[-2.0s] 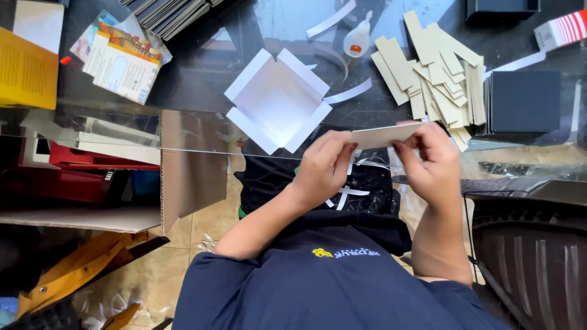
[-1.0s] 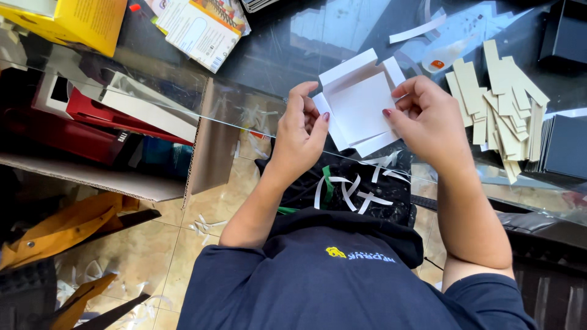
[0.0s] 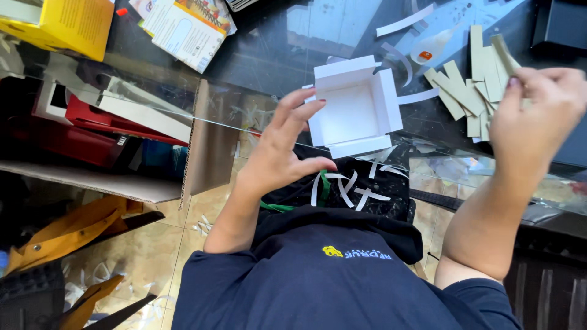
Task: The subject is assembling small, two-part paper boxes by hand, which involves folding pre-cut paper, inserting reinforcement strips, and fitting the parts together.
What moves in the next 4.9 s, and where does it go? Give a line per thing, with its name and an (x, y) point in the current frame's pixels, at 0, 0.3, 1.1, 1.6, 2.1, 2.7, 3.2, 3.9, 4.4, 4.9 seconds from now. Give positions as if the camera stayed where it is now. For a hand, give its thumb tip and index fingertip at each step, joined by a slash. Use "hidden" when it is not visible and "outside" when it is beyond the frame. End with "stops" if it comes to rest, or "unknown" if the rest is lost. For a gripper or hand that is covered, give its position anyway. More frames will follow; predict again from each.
black paper box with white interior: (352, 107) (352, 107) (351, 100) (351, 101) (353, 122) (355, 119) (367, 120) (370, 120) (388, 115) (390, 111)
white square card insert: (349, 115) (349, 115) (350, 104) (348, 108) (351, 129) (350, 125) (362, 122) (376, 124) (401, 118) (392, 113)
cream cardboard reinforcement strip: (507, 60) (354, 113) (348, 136) hidden hidden hidden hidden hidden hidden hidden
cream cardboard reinforcement strip: hidden hidden hidden (464, 78) (348, 102) (346, 95) (364, 103) (391, 114) (407, 120) (401, 114)
left hand: (336, 161)/(323, 101) (338, 155)/(339, 98) (324, 145)/(338, 138) (318, 146)/(323, 144) (327, 161)/(337, 156) (327, 159)/(339, 156) (335, 187)/(354, 152) (333, 159)/(335, 149) (342, 151)/(357, 139) (351, 151)/(361, 122)
right hand: (515, 82)/(509, 68) (387, 112)/(380, 114) (352, 151)/(369, 137) (476, 90)/(483, 91) (373, 107)/(370, 104) (364, 97)/(379, 81) (379, 171)/(381, 153) (390, 160)/(390, 151) outside outside

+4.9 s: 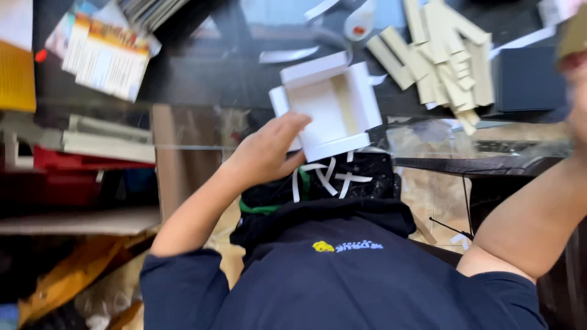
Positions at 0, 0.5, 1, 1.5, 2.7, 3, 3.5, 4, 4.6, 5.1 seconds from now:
black paper box with white interior: (326, 106) (320, 108) (322, 107) (324, 107) (334, 85) (322, 99) (326, 104) (331, 104) (334, 98) (326, 97)
white square card insert: (320, 113) (314, 106) (319, 105) (322, 106) (326, 79) (315, 92) hidden hidden hidden hidden
cream cardboard reinforcement strip: (344, 105) (337, 91) (344, 86) (347, 82) (361, 71) (350, 84) hidden hidden hidden hidden
cream cardboard reinforcement strip: (572, 39) (319, 117) (321, 132) (324, 136) (314, 112) (305, 117) hidden hidden hidden hidden
left hand: (304, 151)/(307, 120) (302, 151)/(299, 115) (302, 148)/(308, 124) (302, 149)/(317, 124) (305, 135)/(274, 89) (292, 133)/(252, 66) (286, 126)/(287, 93) (291, 122)/(288, 99) (299, 122)/(290, 97) (289, 112)/(286, 86)
right hand: (575, 61)/(584, 34) (344, 123)/(346, 121) (350, 128)/(355, 130) (346, 134)/(350, 136) (335, 111)/(330, 105) (310, 148)/(321, 108) (283, 143)/(289, 110) (314, 148)/(335, 133) (326, 133)/(356, 138) (331, 102)/(352, 57)

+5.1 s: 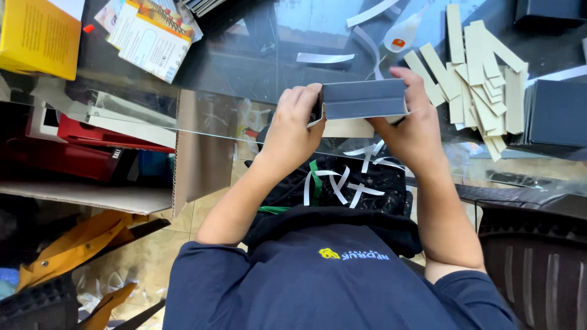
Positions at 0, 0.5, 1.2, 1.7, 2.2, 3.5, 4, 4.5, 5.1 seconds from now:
black paper box with white interior: (360, 105) (363, 106) (363, 109) (362, 114) (365, 115) (318, 94) (318, 97) (321, 110) (336, 121)
white square card insert: hidden hidden hidden hidden hidden (318, 95) (314, 103) (317, 114) (334, 120)
cream cardboard reinforcement strip: hidden hidden hidden hidden hidden (355, 97) (340, 90) (342, 99) (358, 108)
cream cardboard reinforcement strip: hidden hidden hidden hidden hidden (329, 70) (304, 74) (303, 91) (329, 97)
cream cardboard reinforcement strip: hidden hidden hidden hidden hidden hidden hidden (497, 105) (340, 139)
left hand: (320, 115)/(323, 89) (322, 111)/(325, 91) (319, 112)/(325, 93) (317, 133)/(327, 106) (320, 135)/(327, 110) (337, 143)/(346, 120) (355, 192)/(358, 155) (315, 157)/(303, 146) (308, 162)/(324, 129)
right hand: (365, 111)/(393, 69) (384, 133)/(437, 119) (352, 130)/(372, 114) (329, 118)/(319, 114) (333, 118)/(331, 118) unknown

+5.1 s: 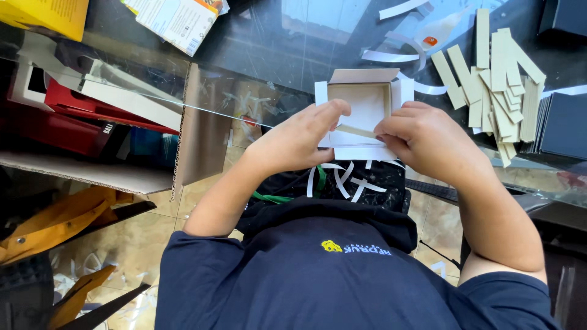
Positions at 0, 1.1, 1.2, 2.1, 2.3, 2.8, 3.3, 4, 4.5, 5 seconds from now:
black paper box with white interior: (363, 112) (367, 102) (367, 83) (385, 107) (382, 101) (390, 113) (389, 117) stops
white square card insert: (361, 110) (362, 98) (361, 77) hidden hidden hidden hidden hidden hidden hidden
cream cardboard reinforcement strip: (388, 101) (395, 88) (400, 64) hidden hidden hidden hidden hidden hidden hidden
left hand: (325, 151)/(346, 119) (325, 141)/(347, 127) (331, 128)/(346, 118) (358, 136)/(343, 85) (338, 120)/(336, 90) (337, 136)/(344, 93) (345, 126)/(343, 108) (337, 114)/(348, 94) (342, 143)/(354, 96) (333, 139)/(345, 104)
right hand: (384, 137)/(380, 138) (374, 137)/(375, 136) (377, 116)/(373, 110) (352, 152)/(375, 126) (390, 138)/(391, 147) (341, 128)/(344, 121) (428, 140)/(475, 129) (398, 124)/(412, 98) (365, 148)/(356, 134) (350, 128)/(344, 126)

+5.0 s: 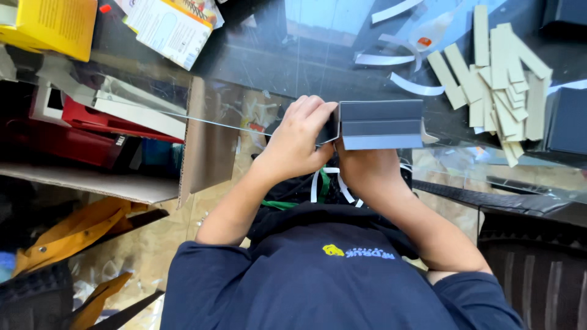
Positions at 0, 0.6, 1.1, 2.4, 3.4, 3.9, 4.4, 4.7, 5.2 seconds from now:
black paper box with white interior: (379, 124) (384, 119) (364, 97) (363, 92) (362, 92) (360, 82) (357, 82) (356, 80) (363, 80)
white square card insert: hidden hidden (357, 94) (358, 92) (358, 94) (359, 86) (359, 85) (359, 82) (363, 82)
cream cardboard reinforcement strip: hidden hidden hidden (361, 72) (381, 75) (382, 75) stops
left hand: (327, 144)/(337, 109) (332, 142)/(338, 107) (347, 127)/(323, 88) (333, 111)/(341, 100) (335, 138)/(326, 129) (339, 118)/(346, 108) (341, 120)/(346, 107) (339, 119)/(346, 107) (344, 120)/(346, 117)
right hand: (343, 132)/(337, 130) (375, 148)/(377, 155) (387, 155)/(395, 133) (364, 132)/(362, 125) (382, 139)/(380, 114) (373, 103)/(386, 80) (344, 128)/(353, 119) (350, 129)/(356, 119) (381, 119)/(380, 112)

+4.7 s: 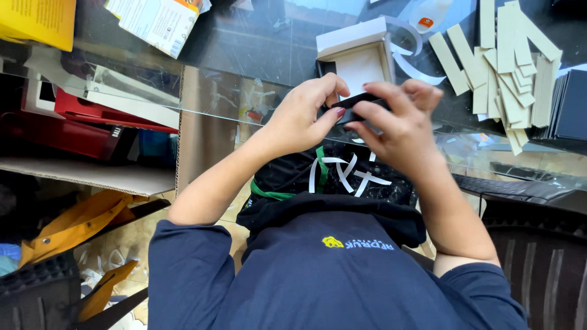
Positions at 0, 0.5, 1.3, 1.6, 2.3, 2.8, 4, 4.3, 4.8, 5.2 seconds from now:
black paper box with white interior: (358, 68) (365, 68) (379, 79) (380, 90) (375, 89) (378, 87) (363, 89) (363, 87) (368, 88) (374, 102)
white square card insert: (360, 71) (365, 70) (371, 84) (373, 100) (374, 91) (374, 93) (360, 88) (360, 87) (366, 89) (372, 102)
cream cardboard reinforcement strip: hidden (362, 47) (377, 57) (402, 85) (399, 79) (403, 78) hidden hidden hidden hidden
cream cardboard reinforcement strip: (386, 62) (390, 62) (400, 86) hidden hidden hidden hidden hidden hidden hidden
left hand: (340, 111)/(347, 98) (345, 111)/(347, 108) (342, 122)/(348, 117) (342, 133)/(337, 123) (348, 112)/(353, 100) (343, 122)/(347, 120) (344, 114)/(356, 105) (347, 124)/(352, 124) (340, 119)/(343, 120) (365, 150)/(343, 114)
right hand: (351, 120)/(358, 110) (384, 109)/(383, 102) (371, 126)/(371, 108) (397, 131)/(401, 95) (383, 125)/(379, 115) (382, 128)/(383, 124) (379, 123)/(381, 116) (383, 118)/(383, 119) (383, 122)/(384, 114) (456, 42)/(515, 11)

